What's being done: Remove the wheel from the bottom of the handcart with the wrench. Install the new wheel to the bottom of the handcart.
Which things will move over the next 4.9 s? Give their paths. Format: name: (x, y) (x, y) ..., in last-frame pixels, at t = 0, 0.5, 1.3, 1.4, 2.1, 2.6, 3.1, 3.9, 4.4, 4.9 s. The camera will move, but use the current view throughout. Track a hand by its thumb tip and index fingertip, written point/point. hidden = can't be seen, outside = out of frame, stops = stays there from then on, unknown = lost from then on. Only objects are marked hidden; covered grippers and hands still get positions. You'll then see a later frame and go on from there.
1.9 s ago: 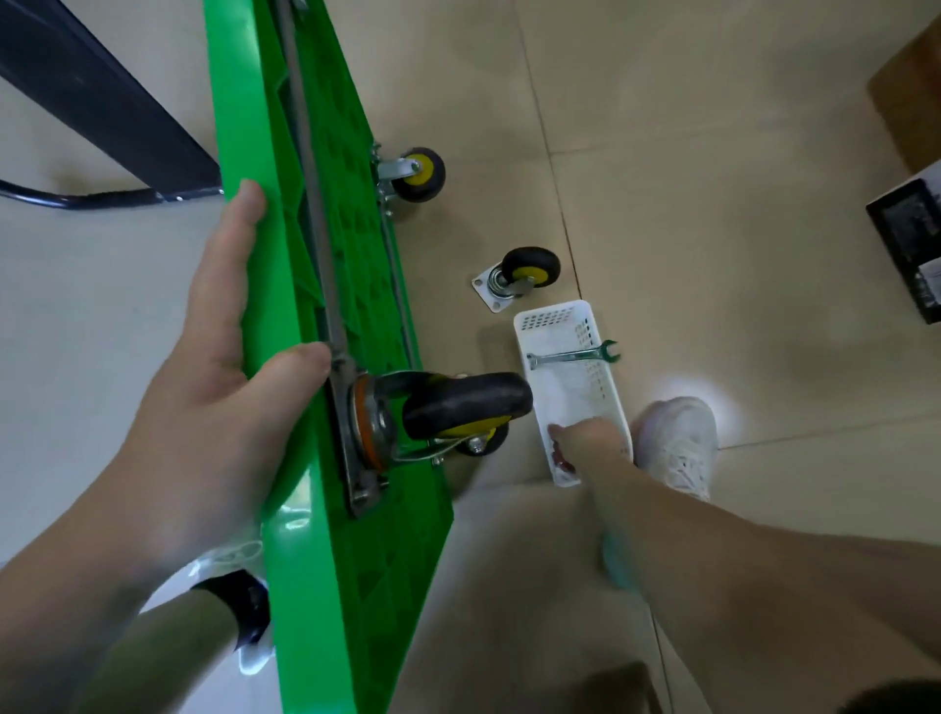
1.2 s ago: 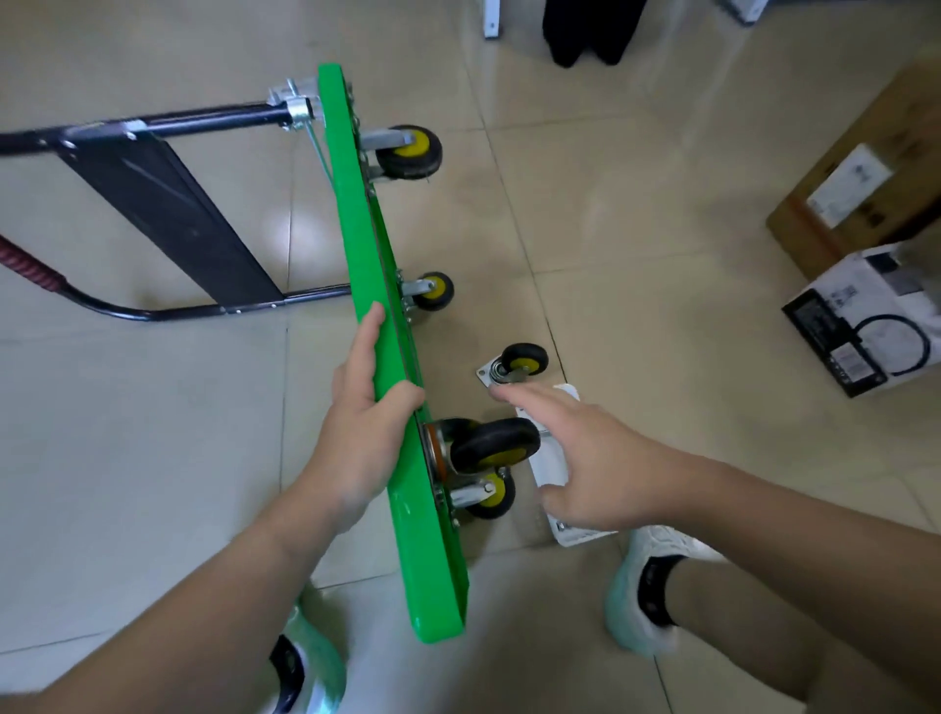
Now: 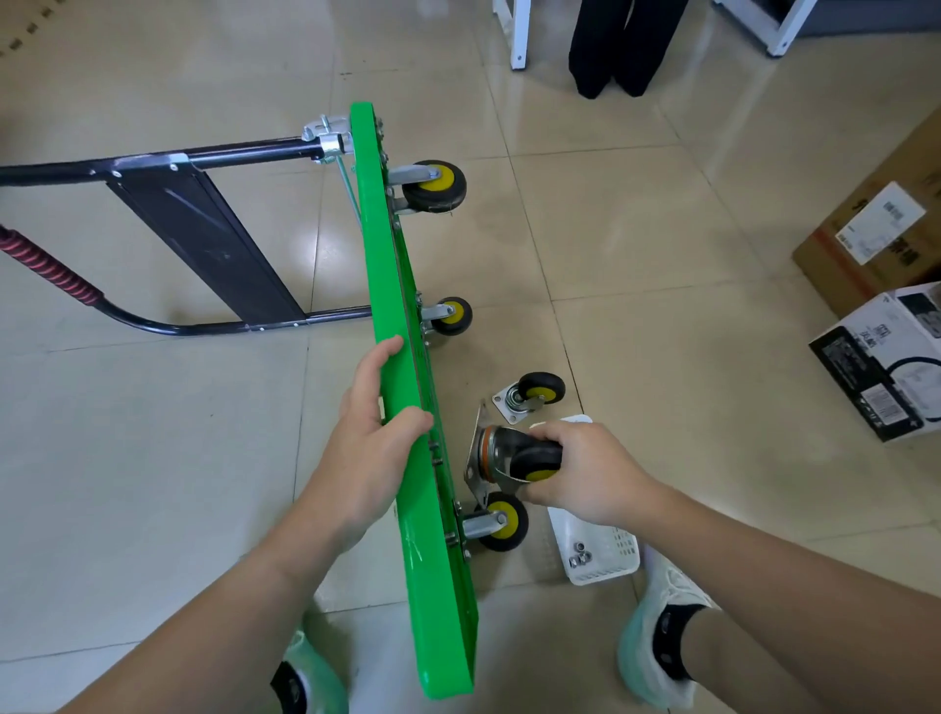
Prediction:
green handcart with black handle: (400, 346) (393, 308) (396, 279) (397, 276) (406, 275) (408, 274) (402, 281) (400, 353) (403, 351) (410, 343)
black and yellow swivel caster wheel: (518, 455) (485, 401) (485, 413) stops
black and yellow swivel caster wheel: (532, 393) (532, 393) (532, 393) (529, 388) (529, 393) (533, 403) (533, 380) (544, 461) (512, 459) (506, 468)
left hand: (429, 418)/(411, 329) (416, 364)/(402, 281) (417, 350)/(400, 264) (417, 350)/(402, 263) (419, 357)/(413, 265) (430, 355)/(411, 274) (406, 356)/(400, 275) (396, 427)/(397, 342) (413, 423)/(386, 344) (426, 422)/(403, 343)
right hand: (523, 493)/(524, 467) (480, 408)/(497, 409) (486, 375)/(499, 403) (529, 353)/(512, 390) (524, 384)/(530, 375) (524, 389)/(554, 355) (534, 383)/(542, 374) (560, 515)/(553, 456) (522, 517)/(507, 450) (522, 511)/(511, 454)

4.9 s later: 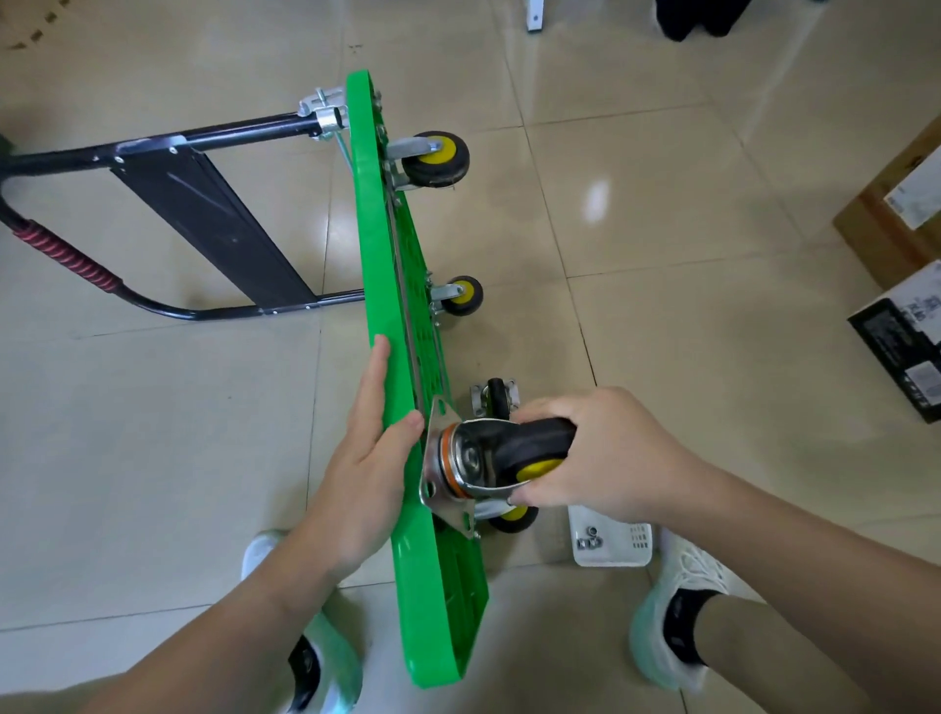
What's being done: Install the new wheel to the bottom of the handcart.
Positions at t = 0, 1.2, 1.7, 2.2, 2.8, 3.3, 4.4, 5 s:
black and yellow swivel caster wheel: (504, 455) (487, 468) (499, 463) (525, 455) (524, 449) (511, 465) (487, 469) (488, 469)
left hand: (415, 409)/(389, 327) (408, 421)/(417, 387) (409, 426)/(417, 390) (450, 476)/(418, 346) (464, 504)/(462, 367) (467, 497)/(461, 369) (455, 492)/(384, 358) (451, 488)/(388, 355)
right hand: (516, 500)/(506, 441) (503, 494)/(491, 456) (530, 481)/(493, 437) (550, 472)/(518, 431) (550, 469)/(514, 423) (524, 507)/(506, 461) (492, 512)/(478, 458) (496, 509)/(480, 458)

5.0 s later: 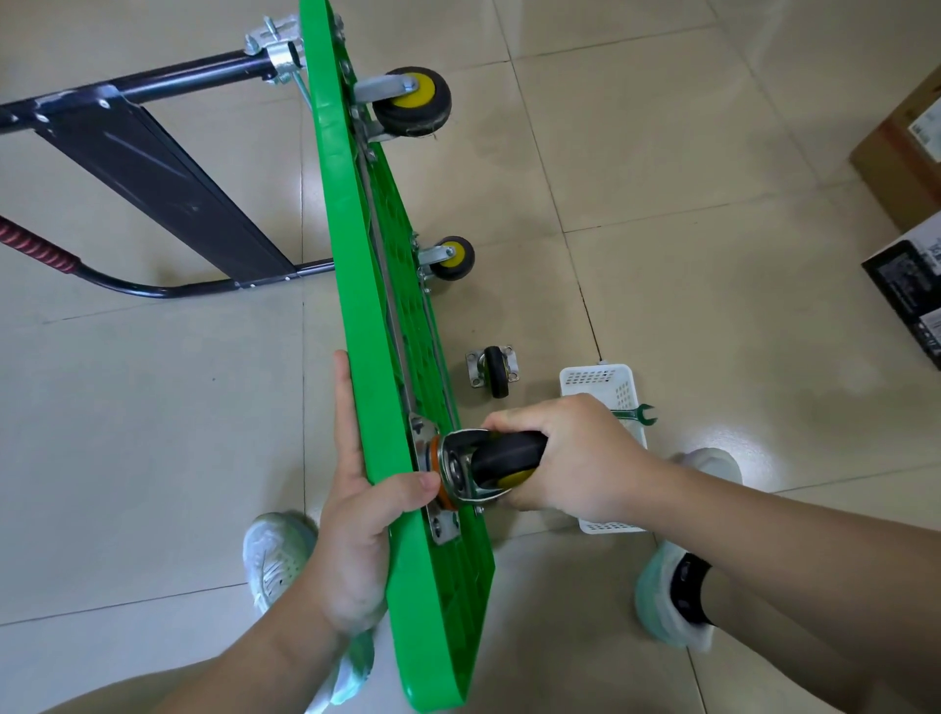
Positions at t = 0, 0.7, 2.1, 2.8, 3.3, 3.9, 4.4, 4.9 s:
green handcart with black handle: (373, 302) (373, 298) (378, 289) (381, 288) (374, 294) (367, 309) (366, 304) (378, 326)
right hand: (500, 503)/(480, 448) (496, 491)/(471, 438) (507, 486)/(483, 440) (502, 487)/(473, 437) (495, 490)/(475, 446) (503, 496)/(463, 444) (523, 493)/(492, 392) (616, 487)/(611, 475)

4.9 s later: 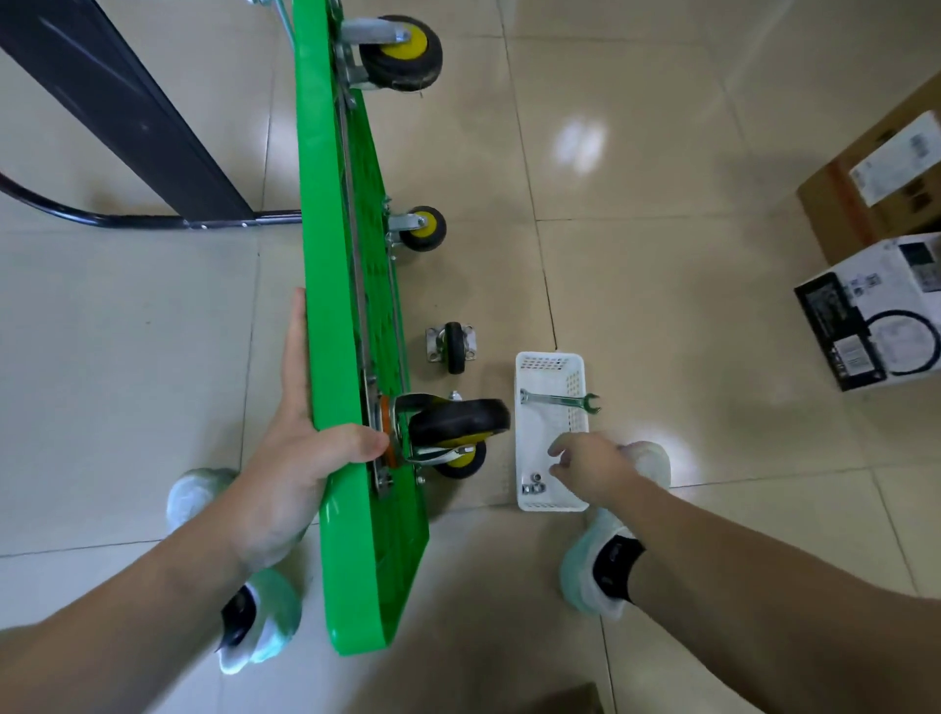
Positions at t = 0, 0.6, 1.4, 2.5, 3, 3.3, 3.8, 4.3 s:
green handcart with black handle: (346, 272) (361, 274) (328, 259) (329, 250) stops
black and yellow swivel caster wheel: (444, 427) (436, 455) (456, 423) (441, 441) stops
small silver hex nut: hidden hidden (477, 368) (381, 373) stops
left hand: (387, 460)/(317, 286) (391, 473)/(333, 321) (395, 451)/(311, 274) (387, 450)/(317, 281) (388, 440)/(315, 284) (375, 431)/(324, 293) stops
right hand: (556, 467)/(553, 456) (544, 477)/(547, 479) (471, 388)/(476, 362) (373, 381)/(378, 370) (380, 384)/(375, 360) (373, 374)/(373, 376) (385, 388)/(375, 368) (374, 377)/(369, 370)

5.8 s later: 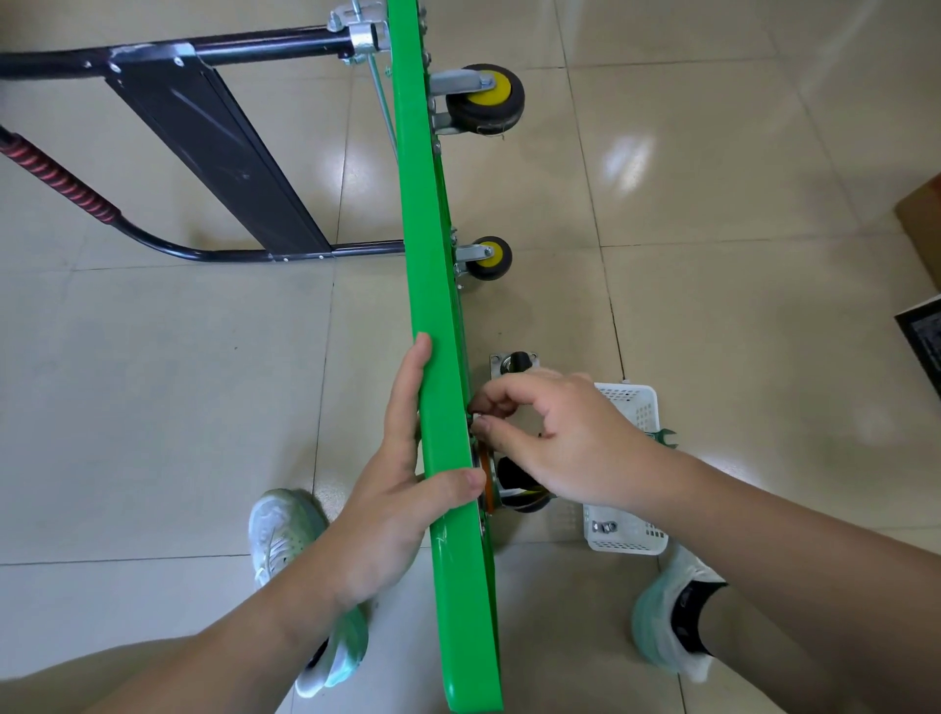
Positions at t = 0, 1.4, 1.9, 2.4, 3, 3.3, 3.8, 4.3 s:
green handcart with black handle: (434, 297) hidden hidden (467, 339) (442, 335) (438, 325) (440, 302) (436, 299)
black and yellow swivel caster wheel: (512, 478) (509, 475) (509, 475) (513, 471) (529, 453) (525, 462) (515, 473) (512, 478)
small silver hex nut: hidden hidden hidden hidden (601, 437) (536, 412) (487, 415) (476, 421)
right hand: (472, 414)/(469, 415) (602, 524)/(604, 520) (611, 537)/(607, 519) (617, 519)/(615, 521) (600, 457)/(591, 431) (545, 417)/(526, 408) (489, 428)/(480, 402) (475, 427)/(471, 412)

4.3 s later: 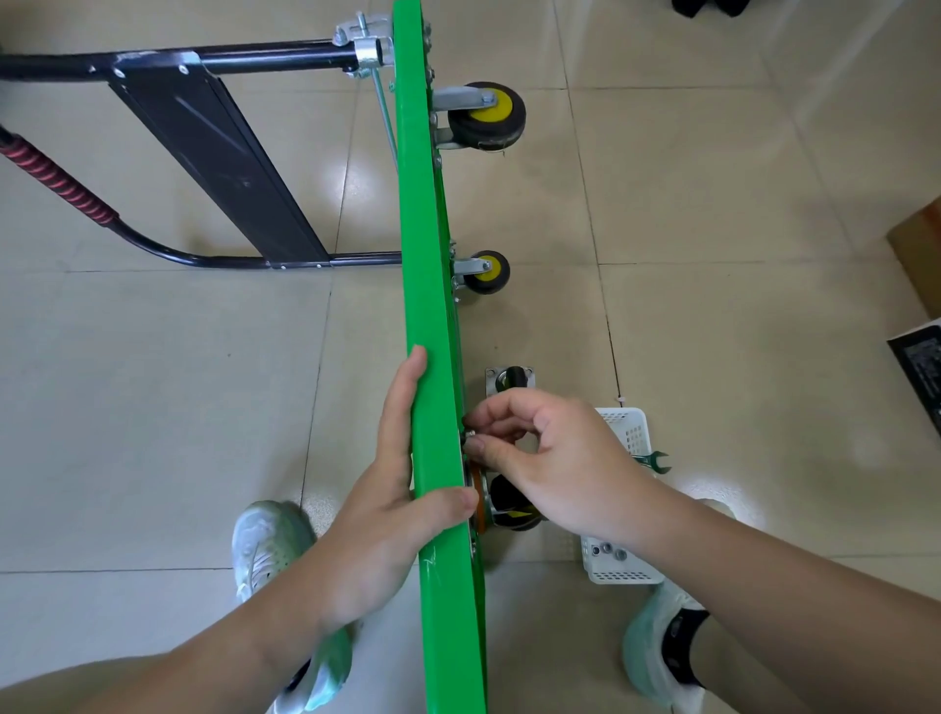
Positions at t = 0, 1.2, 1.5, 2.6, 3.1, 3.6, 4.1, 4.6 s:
green handcart with black handle: (431, 312) (429, 313) (429, 313) (459, 351) (455, 351) (451, 351) (431, 352) (434, 349)
black and yellow swivel caster wheel: (504, 495) (505, 494) (505, 494) (496, 452) (474, 479) (502, 470) (526, 443) (527, 443)
small silver hex nut: hidden hidden hidden hidden hidden hidden (527, 558) (482, 544)
right hand: (468, 443)/(463, 428) (472, 429)/(468, 430) (466, 435)/(462, 441) (663, 566)/(660, 552) (612, 553)/(614, 547) (626, 528)/(620, 530) (515, 564)/(503, 559) (486, 556)/(472, 534)

